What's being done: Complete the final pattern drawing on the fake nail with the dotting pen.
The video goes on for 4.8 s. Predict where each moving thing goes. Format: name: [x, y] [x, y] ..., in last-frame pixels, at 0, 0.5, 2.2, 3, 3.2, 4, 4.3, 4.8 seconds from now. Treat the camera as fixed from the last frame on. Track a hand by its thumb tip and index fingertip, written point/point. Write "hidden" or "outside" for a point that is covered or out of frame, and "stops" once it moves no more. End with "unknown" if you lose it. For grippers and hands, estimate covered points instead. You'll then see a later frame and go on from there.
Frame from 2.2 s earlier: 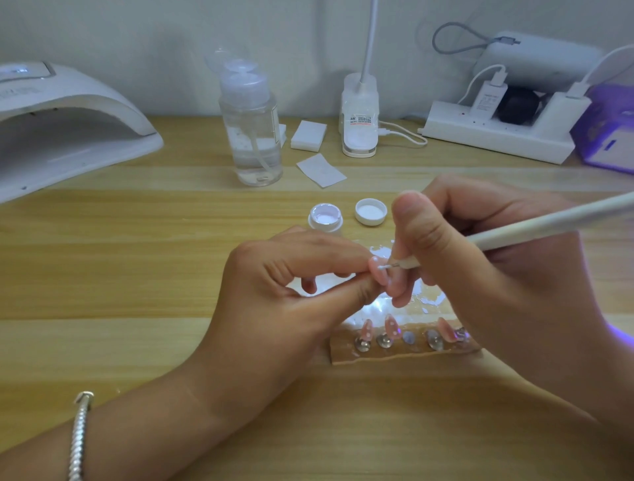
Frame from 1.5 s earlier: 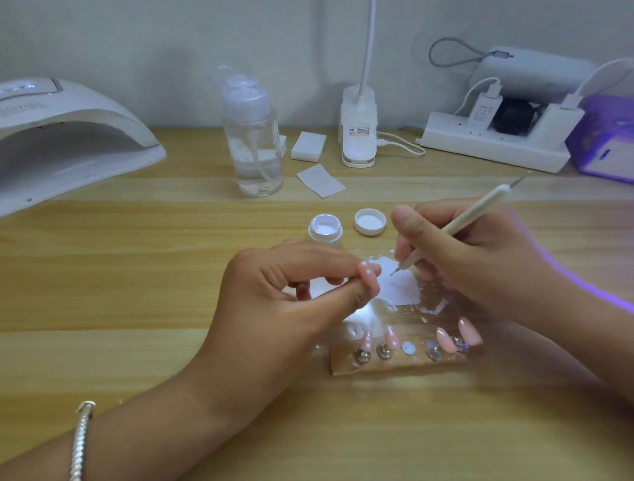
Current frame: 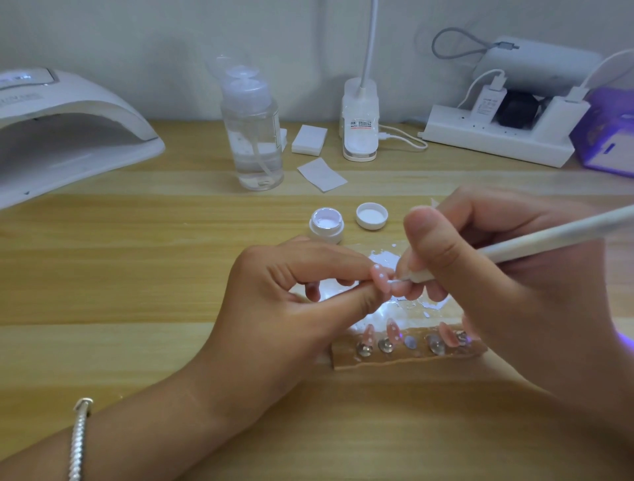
white dotting pen: [525, 246] [524, 245] [475, 240] [469, 255] [468, 259] [490, 235] [479, 249] [488, 244]
pink fake nail on metal stand: [381, 280] [382, 281] [373, 261] [380, 271] [378, 272] [379, 269] [375, 267] [394, 269]
left hand: [398, 285]/[408, 277] [395, 289]/[401, 279] [399, 275]/[386, 262] [396, 290]/[330, 269] [400, 291]/[334, 267] [374, 283]/[392, 272] [370, 280]/[387, 279] [391, 290]/[411, 254]
right hand: [410, 209]/[415, 269] [403, 213]/[409, 268] [377, 265]/[384, 216] unknown

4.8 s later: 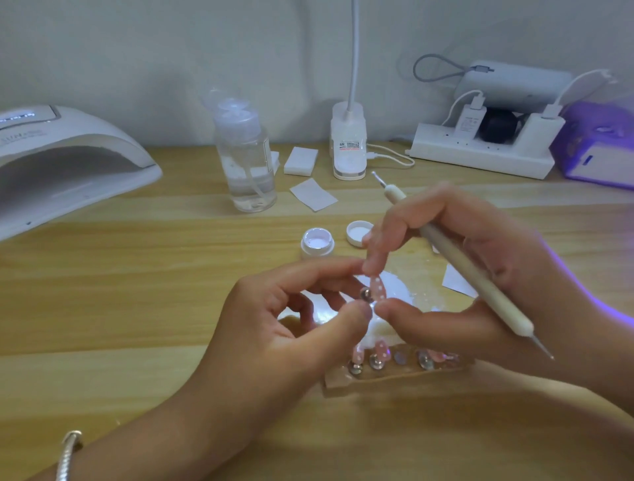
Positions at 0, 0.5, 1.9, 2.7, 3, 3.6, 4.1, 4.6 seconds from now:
white dotting pen: [462, 264] [504, 303] [464, 340] [463, 339] [490, 328] [517, 321] [493, 265] [468, 208]
pink fake nail on metal stand: [375, 290] [423, 331] [405, 350] stops
pink fake nail on metal stand: [431, 358] [431, 358] [431, 358] [431, 358] [431, 358] [456, 356] [400, 308] [343, 259]
left hand: [374, 309]/[393, 274] [392, 391]/[385, 362] [376, 385]/[379, 364] [365, 373]/[358, 365] [363, 375]/[369, 364] [361, 373]/[367, 362] [391, 309]/[412, 285] [350, 279]/[347, 275]
right hand: [370, 298]/[382, 249] [408, 348]/[415, 318] [409, 366]/[407, 330] [410, 366]/[410, 327] [428, 367]/[433, 315] [449, 356]/[453, 307] unknown

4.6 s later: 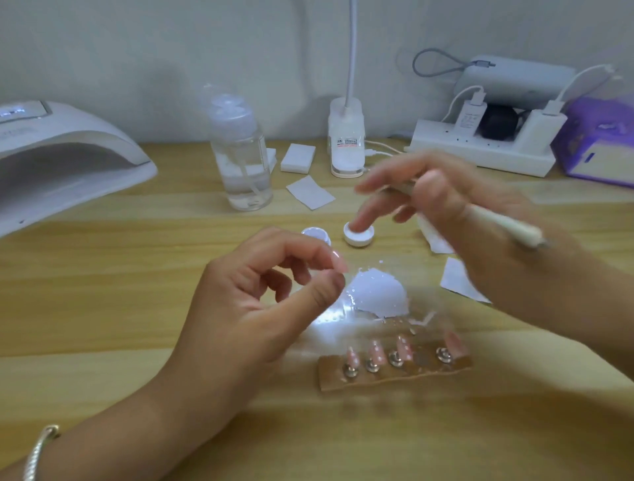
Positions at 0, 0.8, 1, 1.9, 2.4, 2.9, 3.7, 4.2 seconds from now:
white dotting pen: [466, 210] [458, 254] [457, 255] [466, 249] [464, 249] [471, 246] [494, 259] hidden
pink fake nail on metal stand: [338, 263] [336, 268] [338, 271] [343, 277] [343, 279] [345, 281] [364, 295] hidden
left hand: [345, 283]/[343, 278] [344, 280]/[354, 275] [347, 282]/[356, 276] [353, 293]/[359, 280] [353, 291]/[359, 282] [354, 290]/[357, 282] [369, 302]/[375, 297] unknown
right hand: [402, 192]/[367, 199] [416, 220]/[400, 276] [414, 223]/[399, 279] [425, 213]/[403, 268] [423, 217]/[405, 270] [432, 208]/[406, 257] [374, 242]/[399, 282] unknown

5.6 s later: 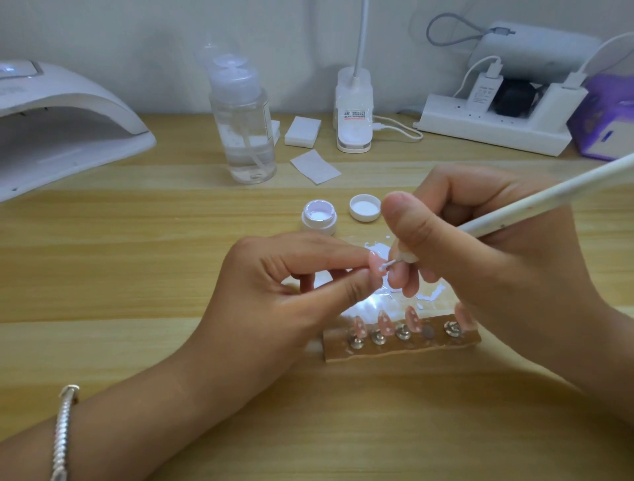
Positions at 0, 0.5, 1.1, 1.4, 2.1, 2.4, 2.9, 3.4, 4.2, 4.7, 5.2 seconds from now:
white dotting pen: hidden [472, 197] [476, 200] [526, 198] [514, 217] [514, 217] [514, 218] [515, 219] [524, 166] [454, 200] [524, 212]
pink fake nail on metal stand: hidden [367, 261] [365, 258] [375, 266] [382, 276] [382, 275] [381, 276] [381, 276] [380, 275] [364, 261] [377, 275]

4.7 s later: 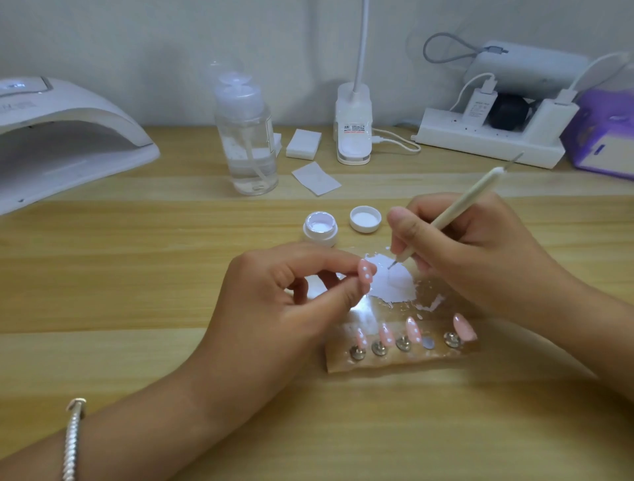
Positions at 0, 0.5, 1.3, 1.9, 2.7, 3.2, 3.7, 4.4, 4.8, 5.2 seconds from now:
white dotting pen: [452, 213] [518, 228] [508, 229] [507, 230] [463, 246] [439, 254] [432, 267] [450, 257] [524, 280] [513, 322]
pink fake nail on metal stand: [366, 273] [378, 286] [382, 289] [382, 290] [376, 284] [373, 279] [377, 281] [387, 271] [442, 296] [442, 331]
left hand: [368, 281]/[375, 282] [378, 294]/[388, 292] [386, 291]/[396, 291] [387, 293]/[398, 291] [377, 288]/[386, 288] [385, 281]/[334, 264] [381, 283]/[329, 265] [400, 293]/[368, 268] [349, 235]/[362, 272] [407, 373]/[388, 326]
right hand: [389, 209]/[399, 255] [403, 195]/[421, 258] [394, 211]/[402, 267] [392, 216]/[400, 268] unknown

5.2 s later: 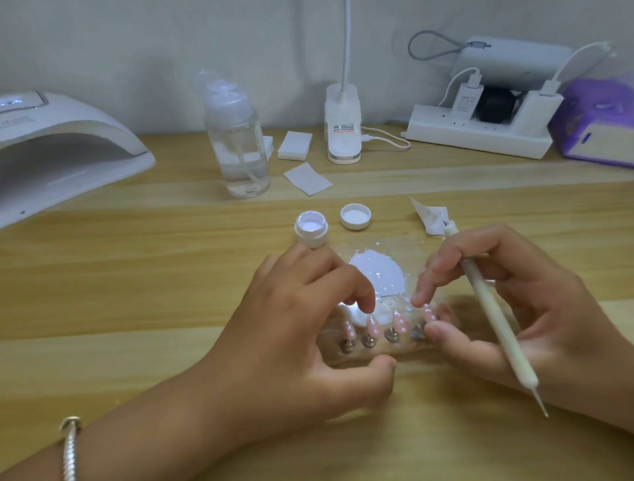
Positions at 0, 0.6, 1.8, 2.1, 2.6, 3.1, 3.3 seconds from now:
white dotting pen: [491, 308] [485, 318] [460, 319] [457, 315] stops
pink fake nail on metal stand: [397, 326] [397, 326] [397, 326] [397, 326] [403, 336] [406, 339] [402, 327]
left hand: [393, 362]/[375, 318] [380, 359]/[367, 334] [381, 356]/[370, 330] [403, 347]/[391, 317] [406, 330]/[400, 332] [409, 328]/[400, 327] [401, 332]/[399, 324]
right hand: [425, 324]/[434, 267] [425, 333]/[430, 281] [424, 339]/[414, 297] [421, 340]/[413, 294] [416, 341]/[411, 295] stops

